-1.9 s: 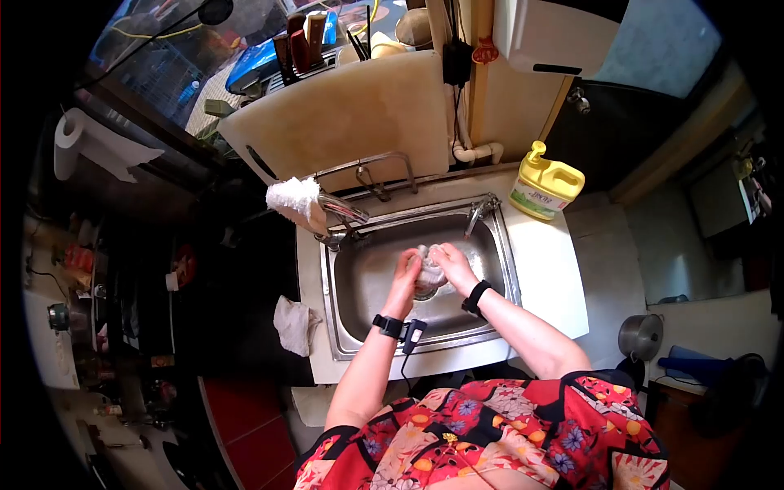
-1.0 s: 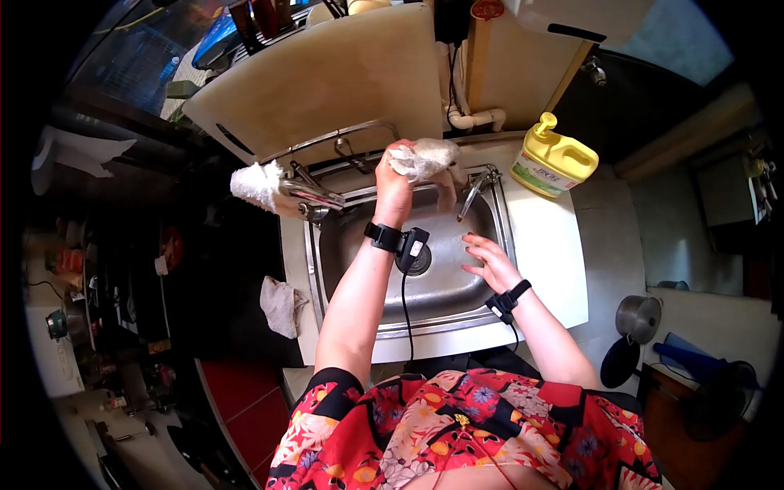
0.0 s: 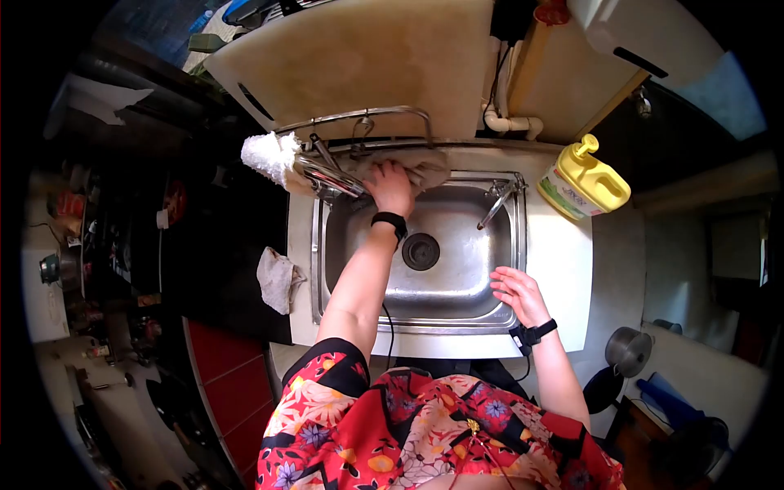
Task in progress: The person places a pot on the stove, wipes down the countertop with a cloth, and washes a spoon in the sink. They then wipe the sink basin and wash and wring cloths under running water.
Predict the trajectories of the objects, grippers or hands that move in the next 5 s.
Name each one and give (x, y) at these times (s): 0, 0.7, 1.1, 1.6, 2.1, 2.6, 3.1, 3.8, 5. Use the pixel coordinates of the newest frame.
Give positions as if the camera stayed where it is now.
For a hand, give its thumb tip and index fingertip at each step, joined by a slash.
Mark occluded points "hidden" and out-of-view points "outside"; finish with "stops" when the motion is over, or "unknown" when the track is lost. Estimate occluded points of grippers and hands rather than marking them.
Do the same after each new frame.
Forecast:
beige cloth: (407, 169) (441, 170) (413, 172) (428, 259) (292, 193) stops
white textured cloth with orange trim: (278, 279) (278, 279) (278, 279) (278, 279) (278, 279) (295, 270) (389, 272) (398, 246) (409, 237)
left hand: (405, 181)/(399, 163) (476, 188)/(480, 174) (419, 189)/(423, 178) (415, 265)/(412, 252) (260, 238)/(235, 227) (284, 265)/(283, 248) (329, 210)/(324, 202) (374, 222)/(384, 223) (389, 241)/(383, 215)
right hand: (507, 275)/(498, 267) (518, 280)/(509, 272) (530, 280)/(521, 272) (522, 278)/(513, 270) (482, 282)/(475, 271) (384, 280)/(381, 272) (395, 262)/(392, 251) (404, 236)/(402, 224) (448, 208)/(434, 205)

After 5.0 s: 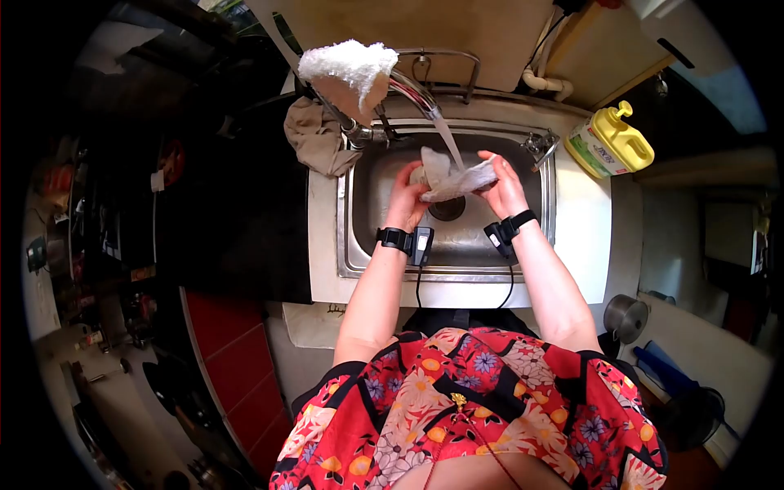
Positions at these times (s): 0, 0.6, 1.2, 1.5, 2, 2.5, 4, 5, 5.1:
white textured cloth with orange trim: (453, 179) (472, 178) (471, 183) (461, 182) (463, 166) (451, 194) (430, 211) (448, 230) (447, 230)
left hand: (428, 184)/(420, 158) (449, 185)/(444, 161) (474, 207)/(464, 171) (451, 153)/(449, 153) (473, 172)/(461, 156) (407, 137)/(399, 121) (436, 213)/(422, 201) (436, 190)/(442, 198) (434, 188)/(441, 190)
right hand: (494, 152)/(478, 149) (510, 142)/(502, 161) (488, 151)/(473, 149) (472, 156)/(461, 156) (470, 149)/(458, 151) (468, 160)/(461, 158) (450, 176)/(423, 182) (447, 190)/(444, 195) (447, 189)/(444, 193)

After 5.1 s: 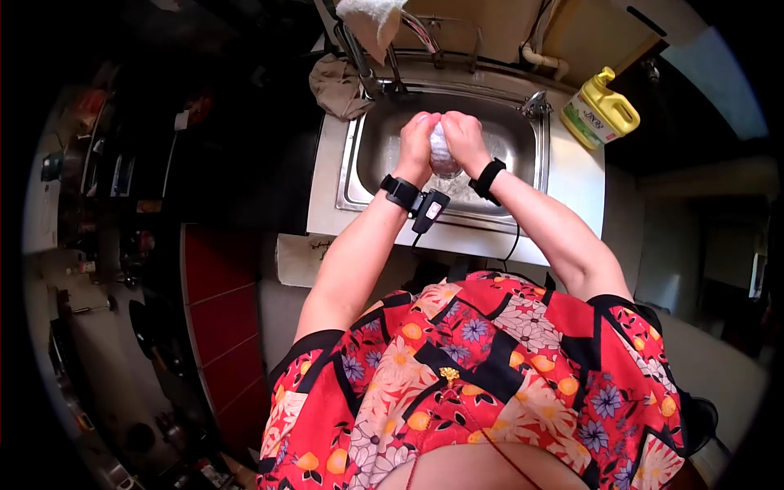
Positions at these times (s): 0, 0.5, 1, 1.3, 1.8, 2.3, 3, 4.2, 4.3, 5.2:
white textured cloth with orange trim: (441, 147) (450, 152) (465, 158) (525, 174) (534, 163) (498, 201) (490, 199) (489, 202) (490, 197) (519, 216)
left hand: (433, 114)/(440, 118) (437, 131)/(439, 120) (466, 150)/(477, 124) (499, 178)/(526, 151) (483, 147)/(488, 134) (450, 213)/(463, 192) (441, 220)/(448, 219) (445, 177)/(450, 170) (447, 161)/(451, 153) (333, 131)/(324, 119)
right hand: (444, 114)/(442, 123) (470, 121)/(454, 134) (499, 174)/(506, 136) (534, 184)/(531, 160) (569, 175)/(575, 165) (517, 239)/(520, 217) (519, 238)/(514, 232) (549, 174)/(544, 173) (554, 171)/(549, 166) (542, 233)/(546, 216)

